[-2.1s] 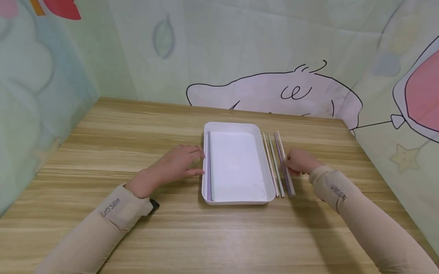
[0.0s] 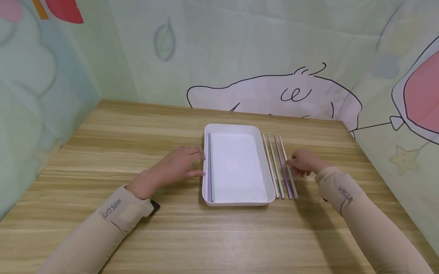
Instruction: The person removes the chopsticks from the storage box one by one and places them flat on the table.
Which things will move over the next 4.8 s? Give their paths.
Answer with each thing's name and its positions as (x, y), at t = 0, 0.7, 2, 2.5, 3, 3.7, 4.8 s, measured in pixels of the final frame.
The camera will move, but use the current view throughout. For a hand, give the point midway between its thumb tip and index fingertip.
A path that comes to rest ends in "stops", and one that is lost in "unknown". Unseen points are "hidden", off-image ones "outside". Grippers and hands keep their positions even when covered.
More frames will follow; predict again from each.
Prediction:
right hand: (281, 167) (267, 155) (220, 162) (210, 168) (207, 170) (208, 169) (211, 167)

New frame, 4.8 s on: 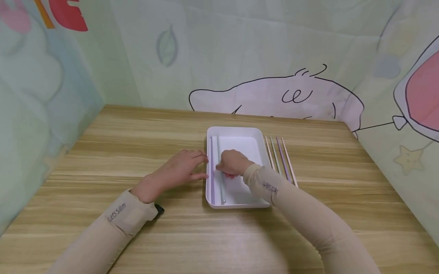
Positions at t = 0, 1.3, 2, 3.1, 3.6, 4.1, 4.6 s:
pale green chopstick: (221, 169) (246, 160) (261, 162) (278, 164) (287, 166) (294, 167) (296, 169)
right hand: (214, 169) (240, 162) (254, 162) (271, 166) (280, 170) (286, 171) (289, 172)

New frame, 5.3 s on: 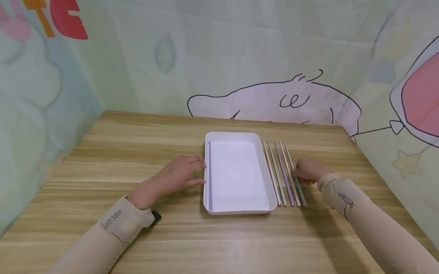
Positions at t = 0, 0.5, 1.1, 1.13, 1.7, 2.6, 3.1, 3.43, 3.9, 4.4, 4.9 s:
purple chopstick: (210, 176) (210, 176) (210, 176) (210, 176) (210, 176) (210, 176) (210, 176) (211, 175) (211, 176) (215, 175) (222, 174)
right hand: (287, 176) (284, 169) (263, 163) (262, 163) (239, 165) (213, 175) (207, 179) (205, 179) (205, 178) (207, 177) (215, 176)

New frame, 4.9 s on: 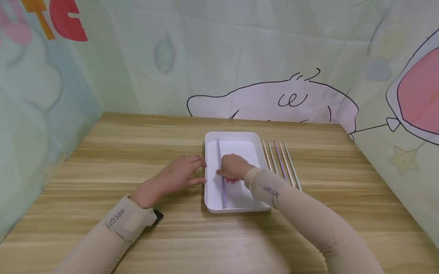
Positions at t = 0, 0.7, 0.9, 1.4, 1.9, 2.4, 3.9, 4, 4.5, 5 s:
purple chopstick: (222, 173) (233, 171) (235, 170) (243, 168) (251, 167) (258, 167) (283, 168) (284, 169) (292, 170) (296, 170)
right hand: (215, 175) (227, 173) (229, 172) (236, 170) (244, 169) (251, 169) (275, 171) (277, 172) (284, 173) (288, 173)

